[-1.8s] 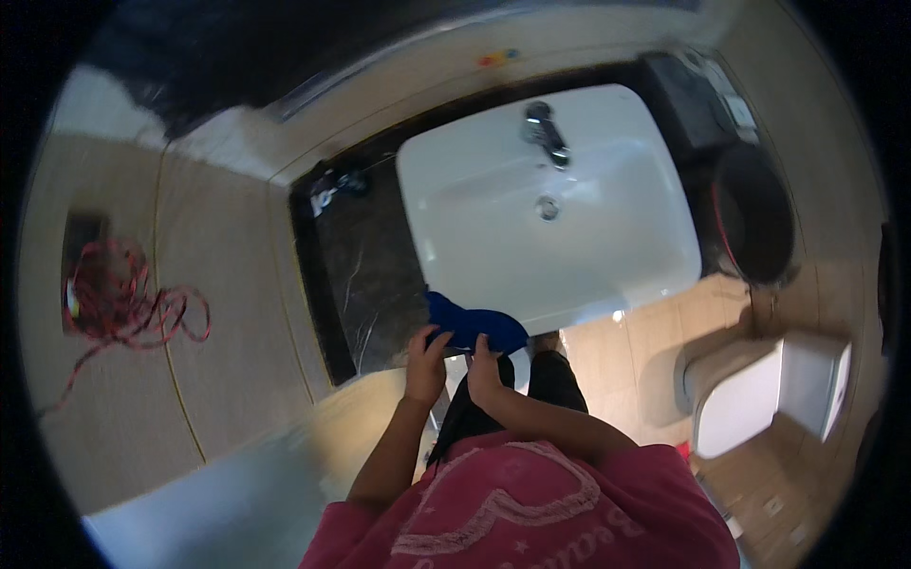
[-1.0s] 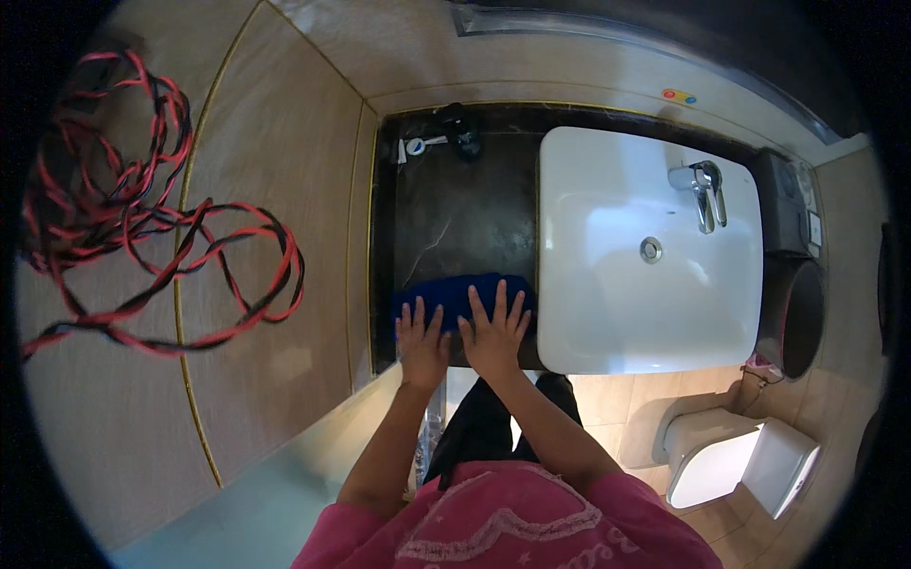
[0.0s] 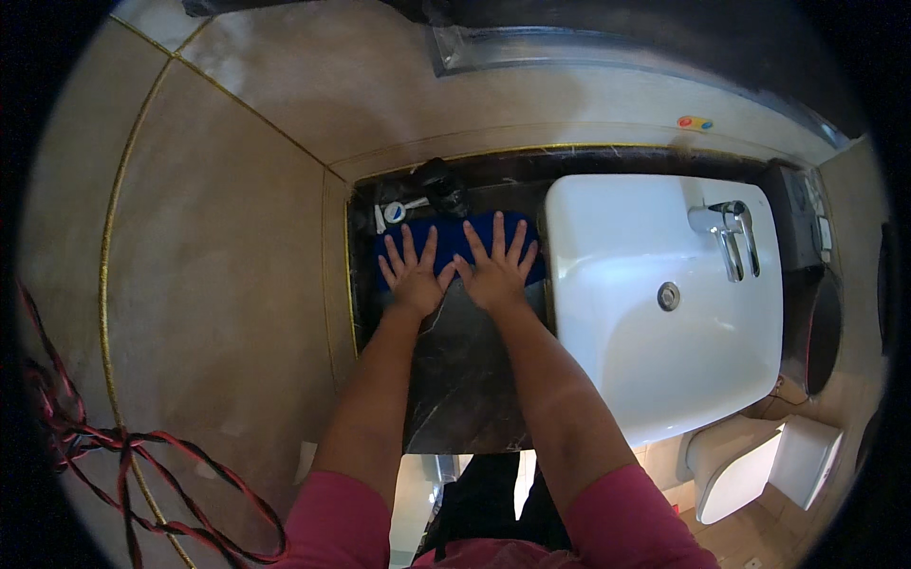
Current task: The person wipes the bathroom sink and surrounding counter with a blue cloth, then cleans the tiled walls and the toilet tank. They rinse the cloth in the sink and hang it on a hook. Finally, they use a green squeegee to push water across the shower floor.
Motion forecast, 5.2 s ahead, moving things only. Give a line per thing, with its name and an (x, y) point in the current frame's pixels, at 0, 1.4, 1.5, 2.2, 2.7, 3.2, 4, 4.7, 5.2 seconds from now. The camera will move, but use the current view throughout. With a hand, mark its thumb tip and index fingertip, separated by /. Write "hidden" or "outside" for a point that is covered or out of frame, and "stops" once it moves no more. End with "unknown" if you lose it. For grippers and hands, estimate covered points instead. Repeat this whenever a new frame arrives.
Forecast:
blue cloth: (458, 242) (502, 435) (513, 435) outside (275, 541) (351, 490) (422, 517) (571, 355) (564, 214)
left hand: (454, 265)/(431, 230) (515, 463)/(505, 440) (531, 462)/(523, 440) outside (302, 566)/(268, 526) (384, 531)/(342, 523) (444, 544)/(410, 535) (524, 411)/(524, 393) (573, 371)/(544, 349)
right hand: (460, 258)/(471, 223) (559, 457)/(532, 448) (576, 457)/(551, 449) outside outside/(266, 552) (368, 496)/(369, 459) (429, 533)/(428, 492) (539, 403)/(534, 376) (534, 237)/(530, 224)

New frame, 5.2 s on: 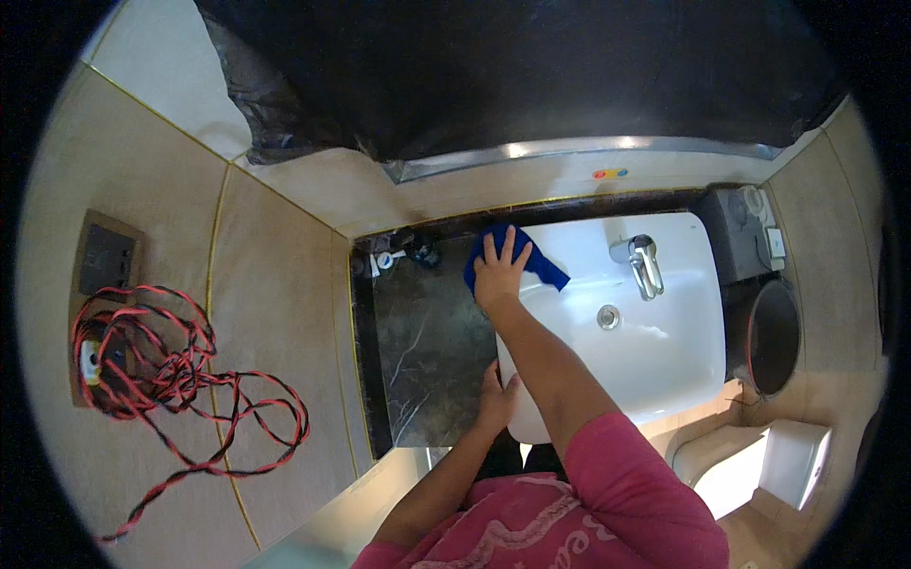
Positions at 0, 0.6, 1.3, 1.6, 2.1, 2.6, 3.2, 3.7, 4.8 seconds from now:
blue cloth: (505, 256) (549, 271) (620, 374) (683, 300) (672, 228) (715, 310) (670, 383) (691, 372) (617, 405)
left hand: (517, 373)/(497, 358) (521, 357)/(497, 343) (523, 355)/(495, 340) (591, 343)/(580, 302) (623, 302)/(605, 255) (614, 304)/(604, 253) (660, 399)/(667, 371) (671, 398)/(676, 377) (603, 434)/(613, 414)
right hand: (482, 275)/(481, 265) (544, 292)/(565, 267) (624, 391)/(632, 374) (674, 311)/(684, 298) (651, 228)/(658, 210) (699, 331)/(715, 309) (624, 416)/(646, 396) (680, 387)/(689, 370) (614, 435)/(617, 408)

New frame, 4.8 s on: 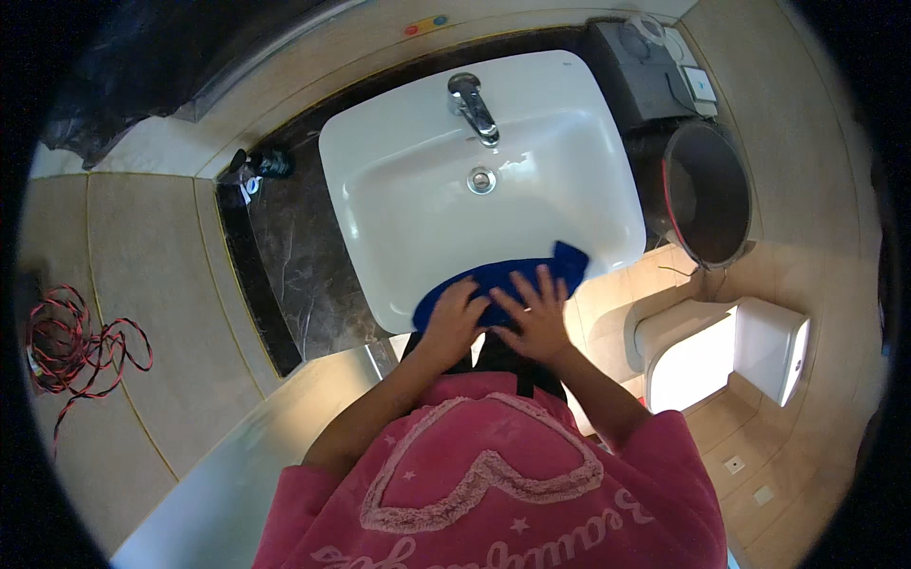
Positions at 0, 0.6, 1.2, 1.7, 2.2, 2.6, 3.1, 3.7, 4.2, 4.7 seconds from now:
blue cloth: (498, 287) (521, 294) (414, 335) (574, 453) (619, 557) outside (702, 538) (746, 507) (857, 396) hidden
left hand: (488, 324)/(491, 299) (511, 324)/(539, 309) (415, 347)/(432, 338) (577, 456)/(600, 446) outside/(613, 568) outside (706, 535)/(709, 520) (742, 510)/(754, 496) (850, 404)/(859, 396) unknown
right hand: (504, 324)/(497, 291) (533, 300)/(547, 287) (433, 321)/(412, 310) (599, 446)/(590, 439) (612, 565)/(623, 553) outside/(651, 568) (698, 557)/(711, 541) (748, 515)/(756, 500) (855, 411)/(860, 382) unknown

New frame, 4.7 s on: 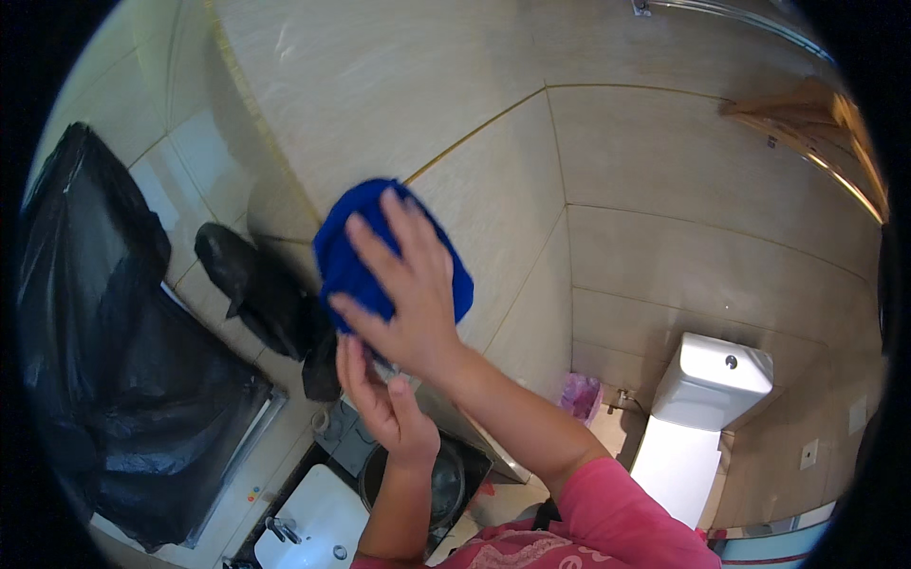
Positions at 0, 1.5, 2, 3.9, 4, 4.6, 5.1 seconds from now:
blue cloth: (387, 259) (478, 243) (519, 146) (479, 350) (465, 361) (489, 333) (547, 243)
left hand: (396, 380)/(354, 339) (539, 338)/(492, 304) (581, 221)/(540, 180) (468, 375)/(411, 353) (468, 380)/(413, 358) (518, 411)/(480, 366) (552, 344)/(531, 299)
right hand: (350, 298)/(354, 223) (453, 275)/(475, 241) (509, 166)/(510, 131) (463, 369)/(482, 345) (457, 377)/(474, 353) (470, 350)/(488, 314) (544, 237)/(558, 228)

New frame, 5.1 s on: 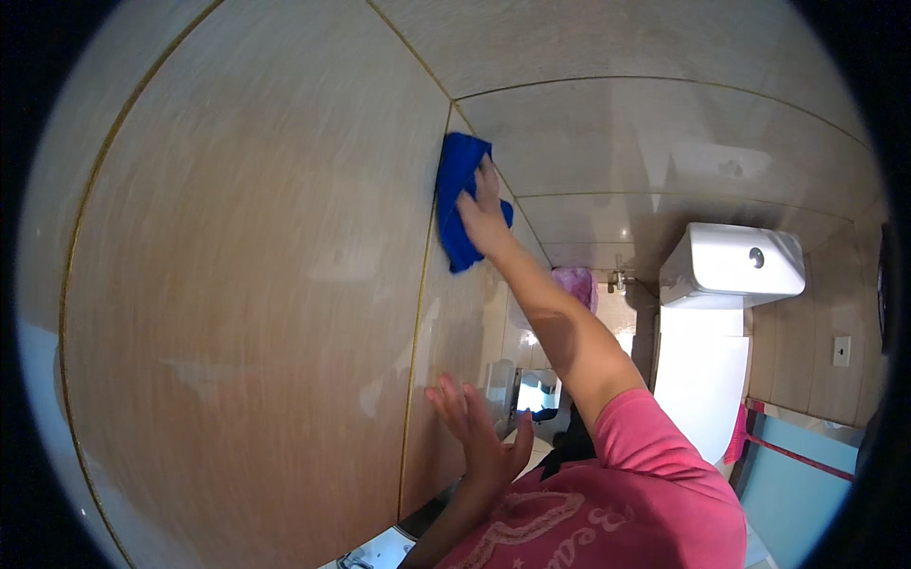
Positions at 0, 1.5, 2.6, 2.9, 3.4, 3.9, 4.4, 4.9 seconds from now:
blue cloth: (464, 196) outside outside (744, 8) (536, 57) (637, 70) hidden (784, 132)
left hand: (529, 411)/(470, 380) (525, 148)/(394, 66) outside (708, 28)/outside (534, 81)/(481, 78) (658, 104)/(611, 84) unknown
right hand: (456, 193)/(473, 159) outside outside (688, 8)/(725, 2) (515, 100)/(498, 71) (622, 111)/(613, 79) unknown

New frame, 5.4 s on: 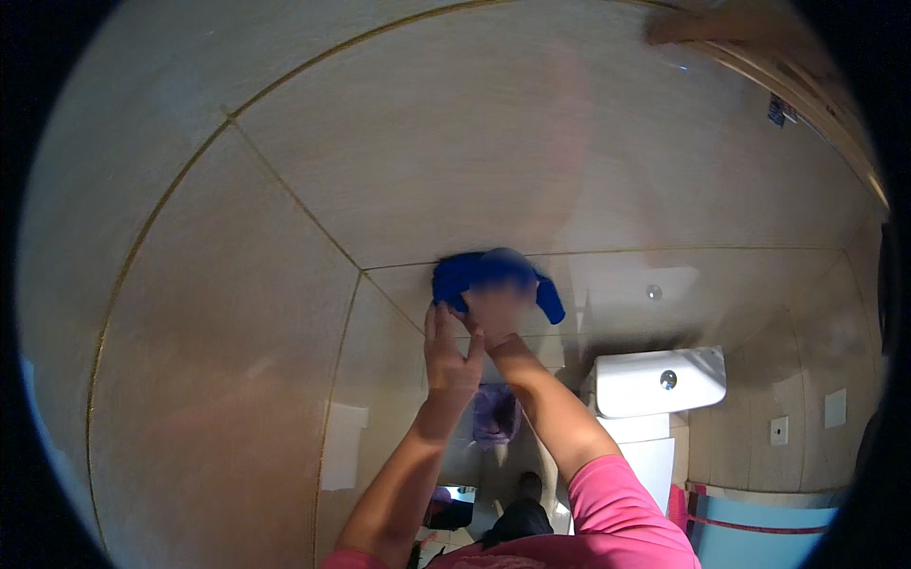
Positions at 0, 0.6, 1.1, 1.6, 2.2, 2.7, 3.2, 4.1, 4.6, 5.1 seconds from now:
blue cloth: (491, 282) (467, 301) (660, 300) (602, 322) (441, 325) (602, 370) (658, 368) (666, 389) (625, 425) (586, 545)
left hand: (480, 332)/(445, 302) (481, 335)/(446, 318) (655, 364)/(646, 313) (615, 361)/(608, 327) (495, 357)/(467, 334) (607, 395)/(599, 376) (611, 398)/(595, 381) (612, 397)/(596, 382) (605, 434)/(608, 436) (589, 545)/(587, 531)
right hand: (454, 307)/(465, 289) (457, 335)/(447, 308) (624, 310)/(642, 295) (565, 350)/(586, 341) (413, 374)/(421, 353) (561, 400)/(573, 380) (645, 371)/(660, 360) (650, 398)/(672, 387) (617, 445)/(630, 429) (613, 540)/(589, 531)

